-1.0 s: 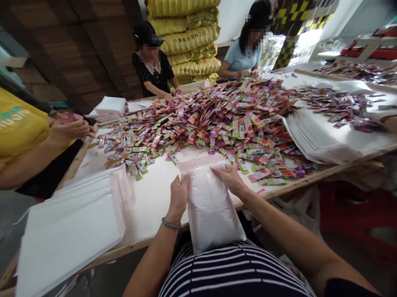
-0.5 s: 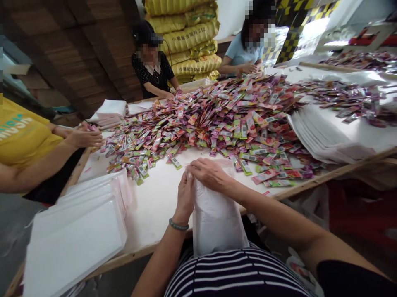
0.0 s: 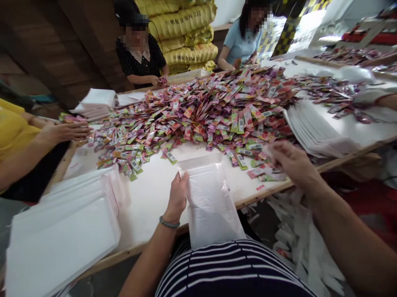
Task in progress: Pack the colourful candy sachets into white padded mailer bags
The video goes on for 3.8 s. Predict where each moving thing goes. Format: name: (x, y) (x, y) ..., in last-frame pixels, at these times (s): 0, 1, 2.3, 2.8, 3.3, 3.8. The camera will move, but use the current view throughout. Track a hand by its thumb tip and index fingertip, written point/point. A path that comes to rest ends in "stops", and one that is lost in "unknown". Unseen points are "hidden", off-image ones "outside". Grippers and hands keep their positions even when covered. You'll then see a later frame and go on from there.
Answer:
white padded mailer bag: (211, 206) (211, 201) (213, 208) (210, 204) (228, 178) hidden
left hand: (191, 172)/(190, 169) (187, 174)/(187, 174) (189, 208)/(185, 199) (186, 190)/(183, 190) unknown
right hand: (266, 153)/(267, 156) (218, 171)/(214, 173) (188, 212)/(190, 204) (197, 184)/(192, 174) (232, 154)/(235, 153) (248, 116)/(247, 119)

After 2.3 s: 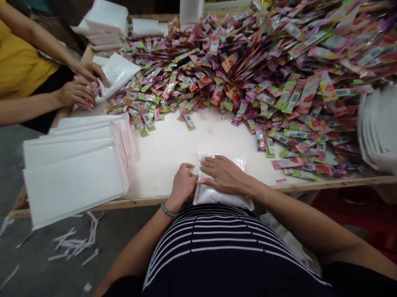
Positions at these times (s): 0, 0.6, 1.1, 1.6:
white padded mailer bag: (222, 183) (220, 179) (255, 158) hidden
left hand: (196, 177)/(193, 167) (198, 159)/(194, 158) unknown
right hand: (196, 181)/(199, 174) (211, 156)/(207, 143) (274, 132)/(275, 131) (326, 78)/(319, 84)

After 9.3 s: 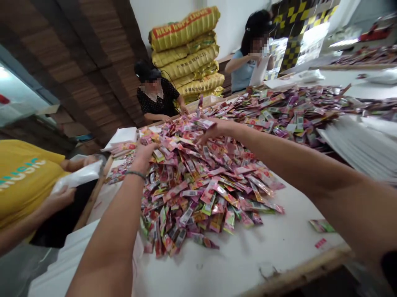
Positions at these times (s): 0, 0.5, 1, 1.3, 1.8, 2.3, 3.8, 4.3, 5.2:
bunch of mostly purple candy sachets: hidden hidden hidden (226, 241) (233, 259) (221, 257) (236, 266) (244, 271) (240, 269)
heap of colourful candy sachets: (202, 169) (218, 168) (211, 155) (210, 163) stops
left hand: (163, 143)/(150, 136) (205, 229)/(188, 192) (211, 203)/(205, 193) (228, 259)/(230, 238) (217, 262)/(211, 245) (215, 264)/(205, 249) (237, 279)/(234, 252) (239, 281)/(243, 262) (238, 291)/(229, 253)
right hand: (201, 143)/(198, 130) (227, 218)/(213, 195) (231, 192)/(219, 186) (244, 222)/(235, 220) (250, 219)/(238, 214) (240, 265)/(236, 260) (244, 275)/(236, 263) (251, 213)/(244, 209) (228, 199)/(218, 199)

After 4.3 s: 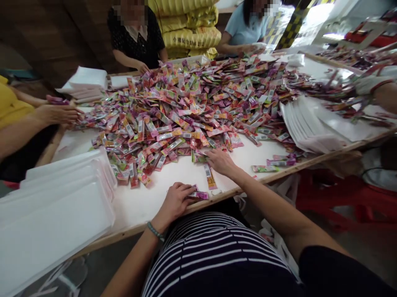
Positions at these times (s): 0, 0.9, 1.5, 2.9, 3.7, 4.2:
white padded mailer bag: (53, 235) (53, 235) (53, 235) (53, 235) (53, 235) (39, 246)
bunch of mostly purple candy sachets: (197, 195) (195, 194) (194, 196) (187, 194) (184, 195) (189, 191)
left hand: (193, 200)/(198, 190) (191, 205)/(189, 186) (189, 206)/(188, 188) (189, 205)/(174, 173) (84, 240)/(74, 224) (82, 230)/(81, 227)
right hand: (211, 160)/(206, 158) (196, 149)/(188, 150) (190, 179)/(184, 175) (182, 196)/(177, 183) (195, 200)/(182, 189) (197, 195)/(188, 185)

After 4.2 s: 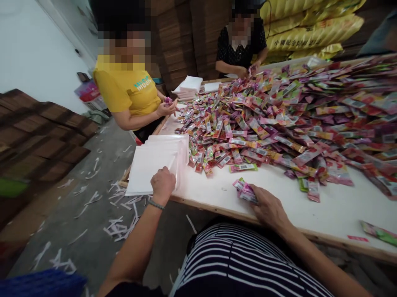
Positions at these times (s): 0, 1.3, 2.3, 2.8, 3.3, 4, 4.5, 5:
white padded mailer bag: (153, 172) (217, 166) (244, 167) (239, 155) (224, 143) (214, 195) stops
bunch of mostly purple candy sachets: (246, 191) (250, 184) (277, 164) (234, 155) (223, 145) hidden hidden hidden
bunch of pink, orange and green candy sachets: hidden hidden hidden hidden hidden (262, 175) (271, 176) (279, 185)
left hand: (169, 175)/(167, 173) (241, 182)/(242, 183) (261, 158)/(261, 148) (225, 144)/(226, 136) (213, 135)/(214, 125) (248, 203)/(250, 195) (257, 177)/(265, 165) (265, 186)/(274, 177)
right hand: (254, 200)/(247, 186) (254, 188)/(249, 187) (283, 164)/(284, 137) (259, 160)/(253, 161) (304, 128)/(298, 129) (270, 184)/(265, 176) (281, 179)/(277, 173) (297, 166)/(290, 162)

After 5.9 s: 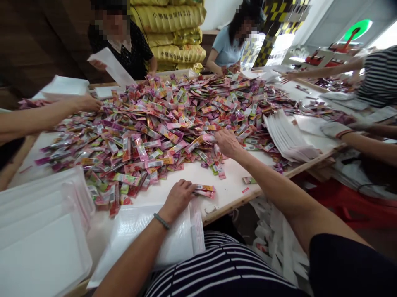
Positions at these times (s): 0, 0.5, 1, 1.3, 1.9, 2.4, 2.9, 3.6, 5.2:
white padded mailer bag: (150, 239) (150, 239) (150, 239) (150, 239) (150, 239) (150, 239) (150, 239) (150, 239) (175, 206)
left hand: (193, 195)/(198, 188) (194, 194)/(201, 182) (195, 195)/(203, 186) (195, 195)/(203, 187) (195, 196)/(204, 189) (196, 197)/(205, 189) (196, 202)/(196, 183) (200, 204)/(197, 174) (195, 196)/(198, 192)
right hand: (216, 142)/(213, 142) (203, 165)/(201, 164) (223, 165)/(220, 161) (220, 180)/(217, 179) (213, 176)/(211, 174) (208, 183)/(203, 179) (191, 158)/(187, 158) (199, 183)/(195, 180) (198, 198)/(200, 199)

